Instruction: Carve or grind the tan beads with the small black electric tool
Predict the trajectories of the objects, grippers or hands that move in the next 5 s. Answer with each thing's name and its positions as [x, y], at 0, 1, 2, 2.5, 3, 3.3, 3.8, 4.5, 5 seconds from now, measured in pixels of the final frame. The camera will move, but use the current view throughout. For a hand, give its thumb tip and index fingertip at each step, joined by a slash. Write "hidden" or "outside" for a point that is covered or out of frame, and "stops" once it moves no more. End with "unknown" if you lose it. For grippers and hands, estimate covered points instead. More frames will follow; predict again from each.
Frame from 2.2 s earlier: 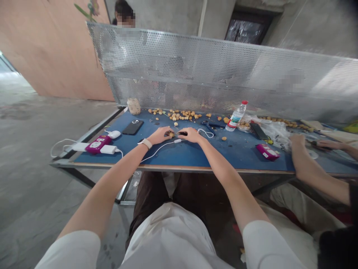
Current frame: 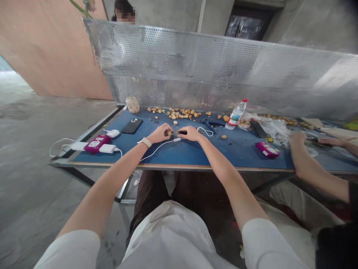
tan gourd-shaped bead: [169, 133] [170, 134] [170, 133] [170, 134] [165, 200] [165, 200] [165, 200] [161, 179] [158, 162]
left hand: [169, 136]/[171, 133] [170, 137]/[172, 133] [170, 137]/[172, 133] [170, 138]/[172, 133] [170, 137]/[171, 134] [169, 134]/[169, 131] [170, 171]/[176, 171] [174, 190]/[176, 188] [163, 167]/[164, 158]

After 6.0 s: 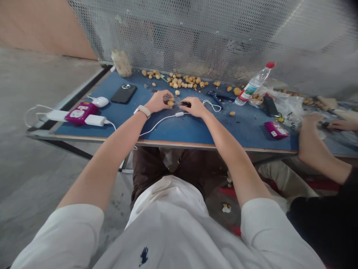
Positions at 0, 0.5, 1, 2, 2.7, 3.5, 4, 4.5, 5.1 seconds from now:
left hand: [174, 109]/[172, 99] [175, 110]/[174, 99] [174, 110]/[173, 100] [175, 107]/[175, 98] [171, 102]/[175, 99] [175, 108]/[176, 104] [175, 108]/[178, 102] [174, 108]/[178, 101] [175, 103]/[175, 102]

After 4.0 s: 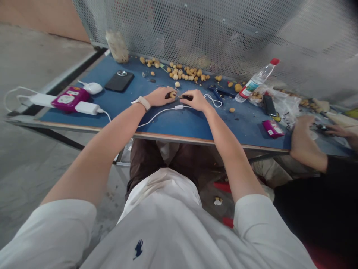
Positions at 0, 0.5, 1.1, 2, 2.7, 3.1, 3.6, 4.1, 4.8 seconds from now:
tan gourd-shaped bead: [173, 95] [172, 95] [168, 90] [167, 89] [168, 91] [168, 89] [164, 90] hidden hidden
small black electric grinding tool: [187, 97] [188, 97] [191, 96] [192, 96] [191, 96] [189, 95] [194, 92] [194, 94] [196, 92]
left hand: [174, 100]/[177, 94] [173, 100]/[178, 93] [174, 95]/[174, 94] [179, 91]/[178, 90] [182, 94]/[178, 95] [181, 89]/[178, 91] [174, 89]/[171, 94] [179, 112]/[175, 113] [179, 110]/[174, 110]
right hand: [176, 100]/[178, 97] [176, 101]/[177, 96] [179, 100]/[180, 96] [182, 102]/[184, 98] [179, 101]/[181, 96] [179, 100]/[179, 96] [187, 86]/[185, 85] [189, 88]/[185, 93] [188, 90]/[185, 97]

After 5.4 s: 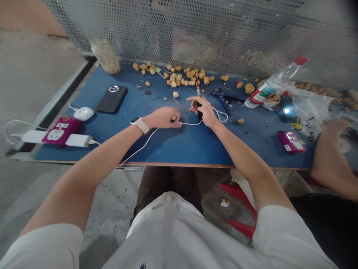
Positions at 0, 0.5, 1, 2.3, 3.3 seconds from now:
tan gourd-shaped bead: [174, 118] [176, 118] [175, 104] [177, 101] [178, 107]
small black electric grinding tool: [200, 108] [212, 96] [208, 103] [274, 73] [195, 113]
white power cable with inline switch: [177, 123] [178, 123] [180, 126] [195, 129] [192, 130]
left hand: [180, 125]/[174, 124] [181, 126]/[174, 124] [179, 113]/[181, 107] [183, 109]/[183, 100] [183, 117]/[184, 105]
right hand: [191, 106]/[185, 101] [197, 99]/[193, 85] [204, 94]/[192, 96] [254, 72]/[251, 70] [186, 115]/[188, 115]

